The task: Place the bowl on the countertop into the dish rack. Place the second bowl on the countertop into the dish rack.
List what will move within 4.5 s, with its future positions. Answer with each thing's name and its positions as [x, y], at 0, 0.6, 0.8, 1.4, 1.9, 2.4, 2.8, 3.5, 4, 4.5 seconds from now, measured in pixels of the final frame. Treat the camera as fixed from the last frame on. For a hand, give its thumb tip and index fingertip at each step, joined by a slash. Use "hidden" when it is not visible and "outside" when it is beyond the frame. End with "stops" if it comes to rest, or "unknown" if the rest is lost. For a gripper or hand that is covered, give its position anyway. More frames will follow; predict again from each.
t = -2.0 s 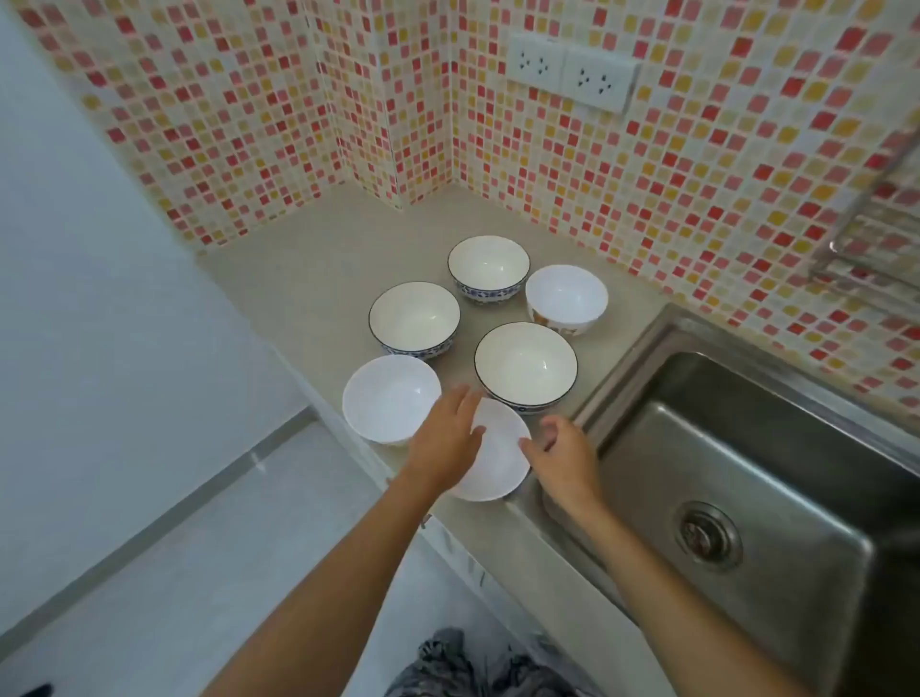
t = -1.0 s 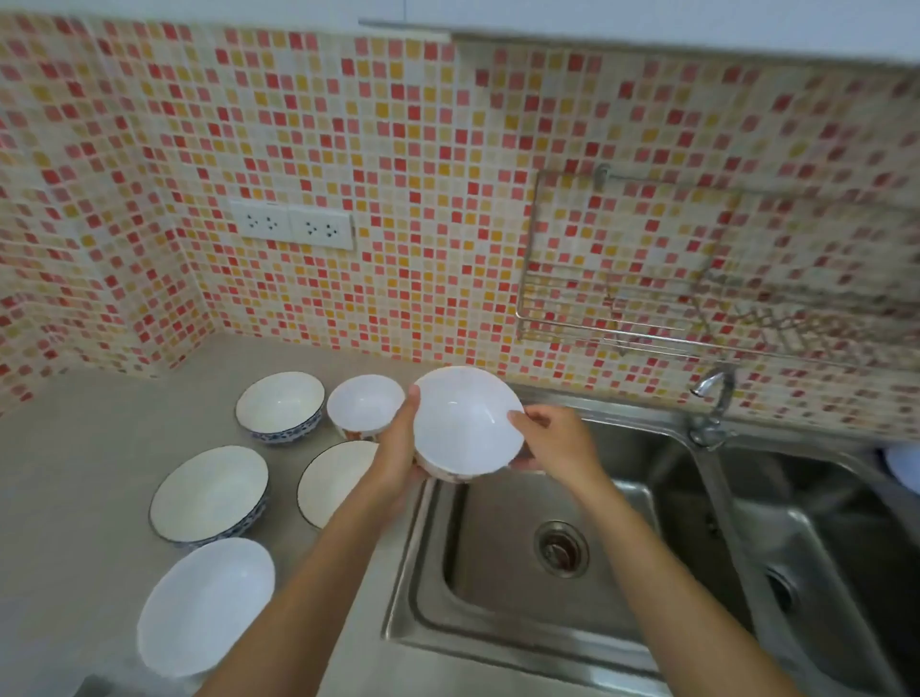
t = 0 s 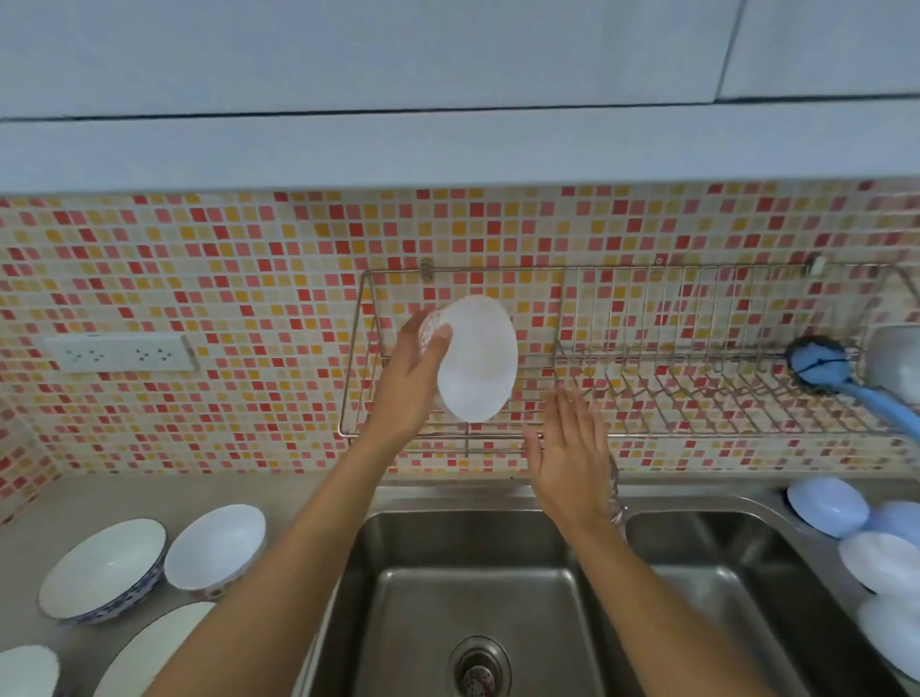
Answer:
white bowl with cartoon print: [470, 358] [496, 377] [500, 384] [519, 386] stops
white bowl with orange print: hidden hidden hidden hidden hidden outside outside outside [160, 648] [294, 514]
left hand: [444, 325]/[432, 306] [517, 416]/[520, 351] [517, 424]/[526, 361] [520, 389]/[516, 359] [493, 399]/[477, 352] [92, 689]/[54, 636] outside outside [74, 646]/[127, 618] [208, 503]/[238, 496]
right hand: [529, 422]/[552, 402] [533, 421]/[564, 398] [532, 423]/[563, 401] [533, 422]/[562, 403] [524, 433]/[551, 401] outside/[195, 640] outside outside [328, 483]/[352, 460] [465, 458]/[480, 425]

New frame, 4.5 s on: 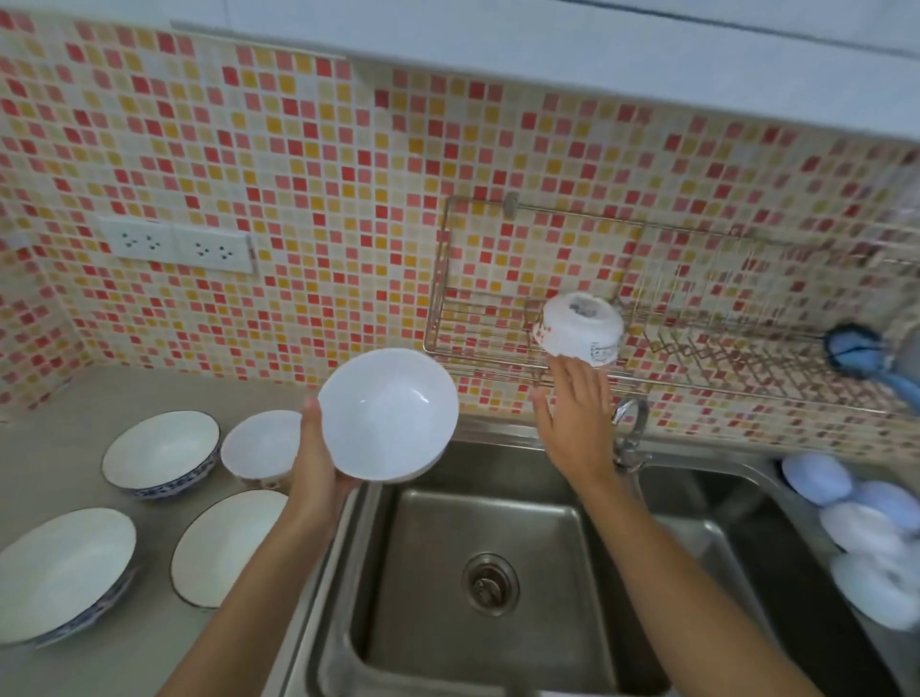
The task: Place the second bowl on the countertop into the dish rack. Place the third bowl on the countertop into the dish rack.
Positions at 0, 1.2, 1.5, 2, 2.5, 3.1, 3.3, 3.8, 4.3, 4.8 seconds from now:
white bowl with orange print: [387, 415] [504, 314] [492, 323] [486, 315] stops
white bowl with green print: [266, 448] [266, 448] [266, 448] [266, 448] [266, 448] [266, 448] [266, 448] [271, 443] [276, 412] [346, 364]
left hand: [319, 392]/[334, 392] [524, 342]/[516, 294] [512, 338]/[514, 301] [508, 342]/[496, 301] [512, 341]/[500, 305] [330, 449]/[307, 409] [263, 444]/[235, 412] [263, 455]/[237, 426] [229, 385]/[250, 395] [287, 337]/[319, 335]
right hand: [539, 388]/[552, 360] [548, 383]/[555, 355] [546, 382]/[553, 357] [586, 357]/[610, 338] [582, 359]/[609, 339] [386, 454]/[411, 423] [323, 461]/[356, 429] [291, 453]/[317, 443] [307, 430]/[318, 412] [480, 332]/[492, 315]

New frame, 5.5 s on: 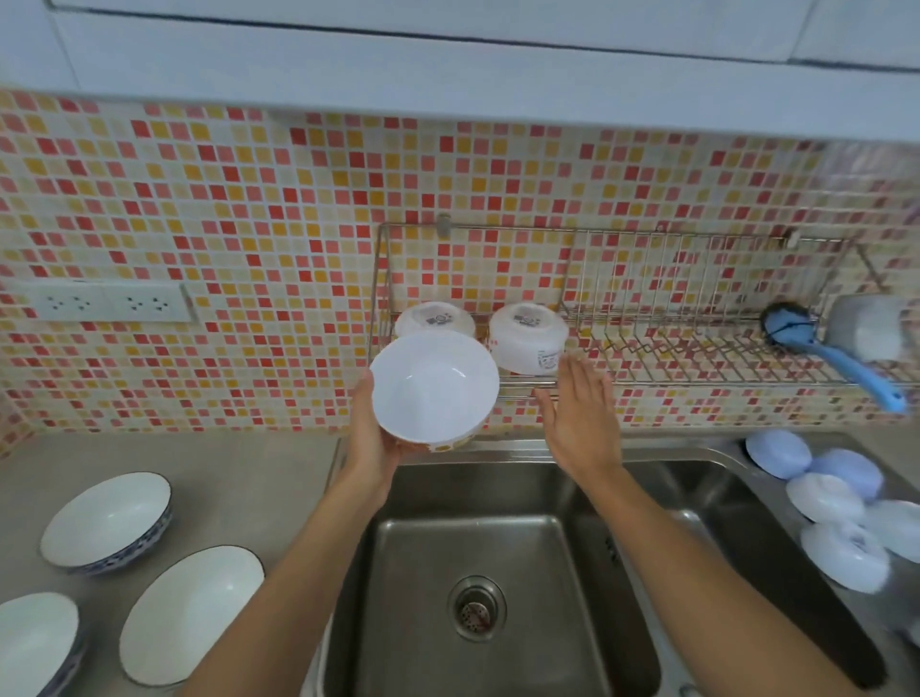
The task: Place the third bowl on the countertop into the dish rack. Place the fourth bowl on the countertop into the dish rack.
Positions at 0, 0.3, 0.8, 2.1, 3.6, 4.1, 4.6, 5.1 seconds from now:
white bowl with green print: [434, 389] [477, 331] [525, 277] [534, 332] hidden [531, 332] stops
blue patterned ceramic bowl: [190, 615] [190, 615] [190, 615] [190, 615] [200, 609] [247, 457] [345, 412] [437, 305]
left hand: [375, 364]/[400, 357] [435, 313]/[433, 310] [542, 297]/[507, 252] [536, 344]/[534, 306] [153, 628]/[146, 623] [183, 453]/[217, 451] [276, 389]/[308, 387] [373, 256]/[382, 272]
right hand: [541, 389]/[566, 358] [563, 378]/[565, 364] [563, 379]/[572, 358] [564, 380]/[577, 354] [262, 615]/[258, 571] [343, 383]/[356, 363] [476, 388]/[491, 367] [481, 379]/[481, 381]

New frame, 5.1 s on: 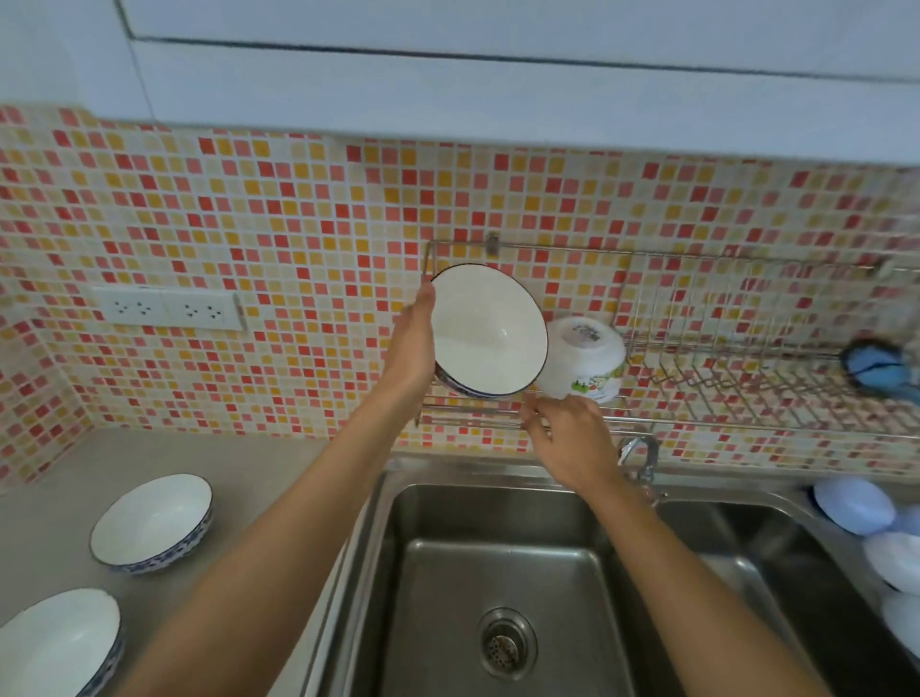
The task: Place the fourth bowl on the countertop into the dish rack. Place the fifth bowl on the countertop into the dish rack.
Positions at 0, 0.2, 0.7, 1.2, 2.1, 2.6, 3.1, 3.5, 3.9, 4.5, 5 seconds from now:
blue patterned ceramic bowl: [486, 331] [495, 300] [493, 280] [498, 295] [479, 354] stops
left hand: [424, 278]/[430, 292] [449, 255]/[444, 261] [507, 293]/[475, 252] [514, 318]/[496, 266] [505, 391]/[511, 335] [507, 384]/[512, 340] [493, 388]/[486, 341] [504, 379]/[496, 335] [487, 400]/[470, 358] [73, 621]/[41, 594] outside
right hand: [527, 408]/[526, 409] [525, 408]/[522, 410] [525, 407]/[521, 406] [524, 406]/[522, 408] [519, 417]/[549, 371] [522, 397]/[559, 358] [522, 400]/[563, 364] [528, 403]/[568, 373] [530, 403]/[567, 375] [214, 636]/[241, 563] [95, 658]/[115, 637]

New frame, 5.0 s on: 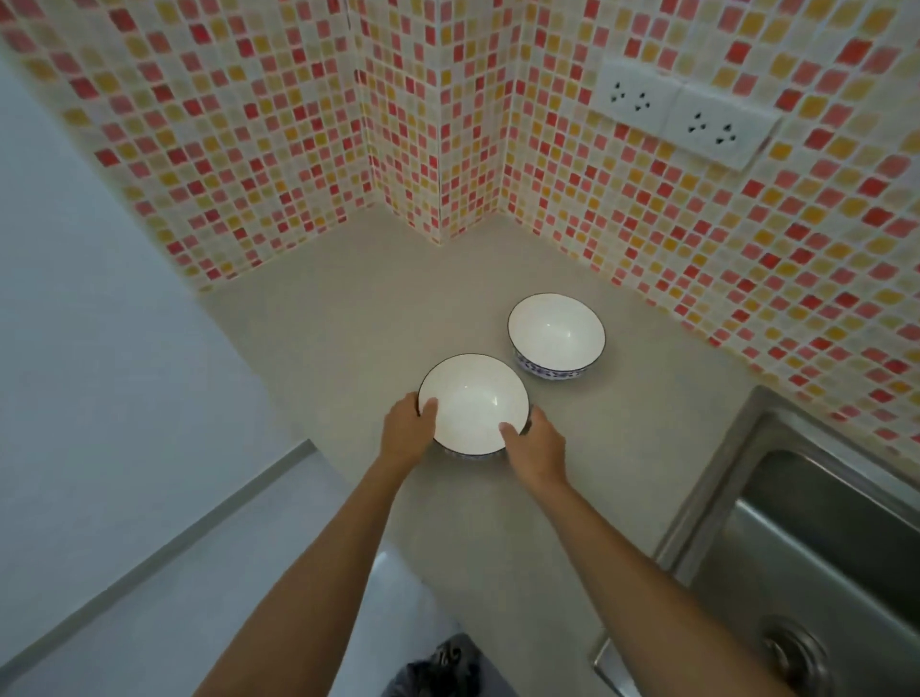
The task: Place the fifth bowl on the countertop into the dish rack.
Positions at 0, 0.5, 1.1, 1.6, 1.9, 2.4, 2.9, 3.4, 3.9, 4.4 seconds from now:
blue patterned ceramic bowl: [473, 405] [550, 404] outside outside outside outside outside outside outside outside
left hand: [428, 401]/[426, 407] [504, 390]/[499, 385] outside outside outside unknown
right hand: [507, 427]/[514, 417] [587, 452]/[584, 422] outside outside outside outside outside outside outside outside

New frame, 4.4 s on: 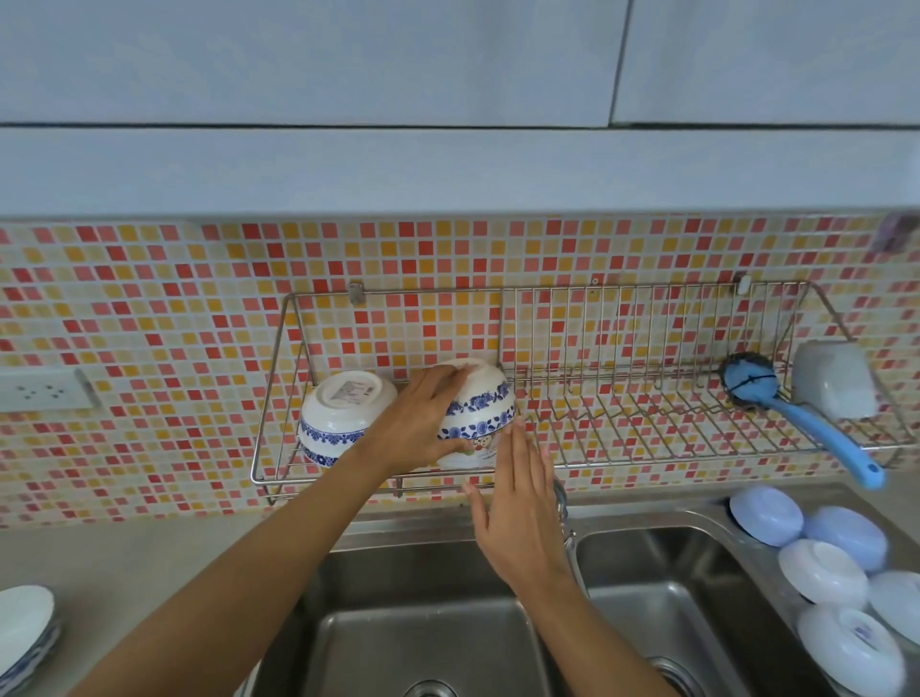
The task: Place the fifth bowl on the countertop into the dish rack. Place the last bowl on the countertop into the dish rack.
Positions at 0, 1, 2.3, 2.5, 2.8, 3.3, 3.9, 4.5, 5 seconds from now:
blue patterned ceramic bowl: [26, 637] [26, 637] [26, 637] [12, 648] [17, 653] [37, 566] [245, 523] [321, 363] [340, 329]
left hand: [476, 444]/[469, 363] [458, 434]/[438, 379] outside outside outside outside [90, 520]/[162, 501] [248, 321]/[247, 299] [347, 338]/[322, 295]
right hand: [471, 475]/[506, 430] [451, 487]/[510, 428] [36, 654]/[104, 586] outside/[53, 622] [1, 679]/[44, 625] [12, 559]/[85, 492] [414, 481]/[458, 435] [401, 501]/[450, 435] [402, 501]/[446, 447]

